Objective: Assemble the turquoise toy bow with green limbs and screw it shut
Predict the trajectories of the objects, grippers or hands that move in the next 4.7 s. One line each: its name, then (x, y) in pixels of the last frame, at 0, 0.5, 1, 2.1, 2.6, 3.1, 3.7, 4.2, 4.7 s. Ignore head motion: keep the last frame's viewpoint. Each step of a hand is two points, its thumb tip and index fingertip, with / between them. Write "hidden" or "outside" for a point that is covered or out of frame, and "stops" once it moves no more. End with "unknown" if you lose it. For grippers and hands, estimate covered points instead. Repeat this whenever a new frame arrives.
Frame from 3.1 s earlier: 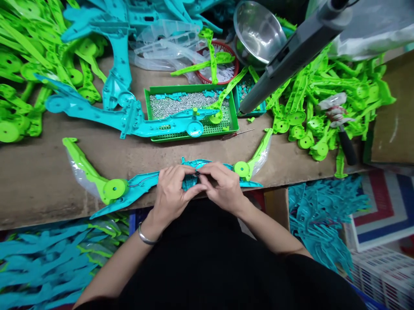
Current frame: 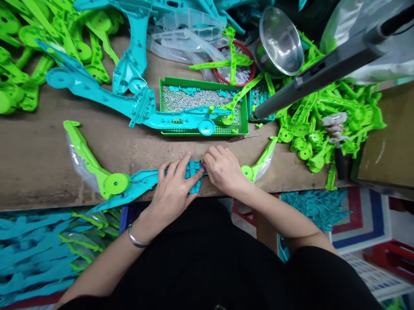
turquoise bow base with green limbs: (193, 175) (194, 170) (195, 172) (196, 163) (193, 163) (191, 165) (183, 166) stops
left hand: (193, 191)/(203, 170) (194, 185)/(203, 165) (195, 186)/(203, 165) (203, 179)/(206, 161) (200, 178)/(204, 162) (203, 179)/(204, 161) (202, 179)/(193, 160) (202, 179)/(193, 160) (203, 178)/(189, 159)
right hand: (205, 162)/(205, 164) (201, 156)/(200, 156) (205, 162)/(203, 154) (244, 160)/(238, 159) (221, 168)/(207, 163) (210, 155)/(200, 155) (187, 167)/(185, 170) stops

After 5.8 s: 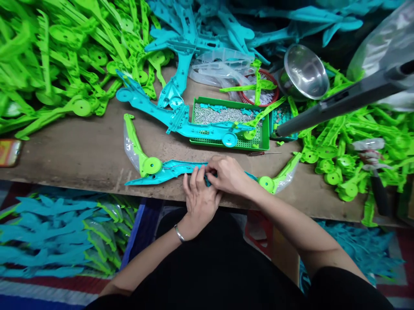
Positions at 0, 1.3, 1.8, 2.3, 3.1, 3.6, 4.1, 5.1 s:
turquoise bow base with green limbs: (206, 172) (202, 171) (189, 167) (191, 169) (192, 168) (192, 169) (202, 173) (211, 171)
left hand: (221, 188)/(215, 175) (221, 186)/(222, 173) (221, 187)/(218, 176) (220, 187)/(217, 174) (219, 189)/(215, 172) (218, 186)/(215, 170) (217, 185)/(212, 168) (222, 187)/(225, 171)
right hand: (209, 173)/(208, 175) (193, 160)/(185, 165) (193, 167)/(186, 169) stops

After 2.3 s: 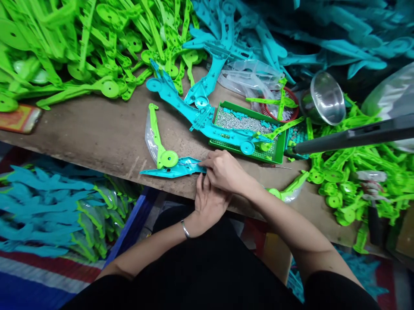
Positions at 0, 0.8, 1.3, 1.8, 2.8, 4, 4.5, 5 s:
turquoise bow base with green limbs: (204, 169) (205, 169) (203, 169) (214, 175) (225, 174) (217, 175) (216, 174) (227, 174)
turquoise bow cover shell: (202, 120) (202, 120) (202, 120) (202, 120) (202, 120) (202, 120) (202, 120) (202, 109)
left hand: (230, 191)/(229, 178) (228, 193)/(227, 176) (226, 190)/(226, 174) (227, 189)/(225, 171) (232, 192)/(238, 177) (232, 191)/(231, 181) (231, 190)/(228, 182) (233, 192)/(237, 176)

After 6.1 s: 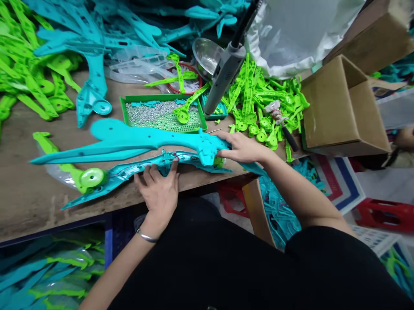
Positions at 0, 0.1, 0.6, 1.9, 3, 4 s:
turquoise bow base with green limbs: (164, 164) (165, 162) (165, 164) (161, 169) (155, 173) (155, 173)
turquoise bow cover shell: (202, 146) (210, 147) (197, 144) (163, 161) (165, 166) (166, 164)
left hand: (177, 174)/(176, 159) (176, 174)/(175, 159) (177, 176)/(176, 162) (175, 175)/(171, 165) (108, 195)/(87, 195) (99, 196)/(87, 196)
right hand: (215, 153)/(207, 137) (222, 153)/(216, 138) (210, 151)/(204, 132) (178, 164)/(171, 151) (177, 167)/(175, 154) (178, 169)/(172, 151)

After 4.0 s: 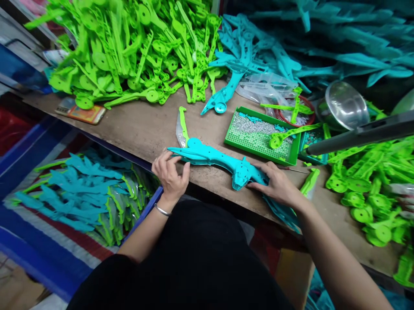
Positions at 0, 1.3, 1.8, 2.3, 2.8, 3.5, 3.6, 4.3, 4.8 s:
left hand: (189, 164)/(183, 159) (181, 164)/(180, 162) (193, 167)/(185, 163) (195, 166)/(189, 164) (190, 168)/(190, 163) (192, 165)/(188, 159) (193, 164)/(189, 159) (194, 163)/(190, 161) (191, 167)/(191, 164)

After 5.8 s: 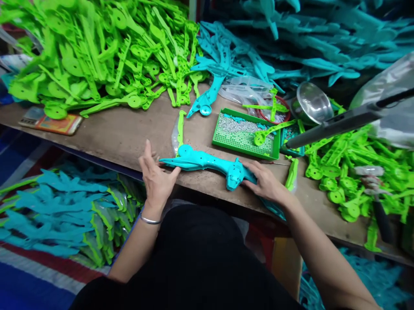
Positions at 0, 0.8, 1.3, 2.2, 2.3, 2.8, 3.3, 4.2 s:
turquoise bow cover shell: (234, 172) (235, 172) (238, 173) (233, 173) (233, 173) (233, 175) (234, 176) (239, 180)
left hand: (179, 166)/(157, 144) (180, 168)/(186, 149) (184, 163)/(178, 140) (216, 169)/(210, 163) (216, 170)/(210, 164) (189, 138)/(183, 129) (180, 145)/(173, 150) (172, 169)/(176, 136)
right hand: (242, 179)/(237, 162) (244, 180)/(239, 165) (245, 180)/(240, 164) (245, 182)/(246, 169) (245, 181)/(246, 172) (243, 180)/(242, 166) stops

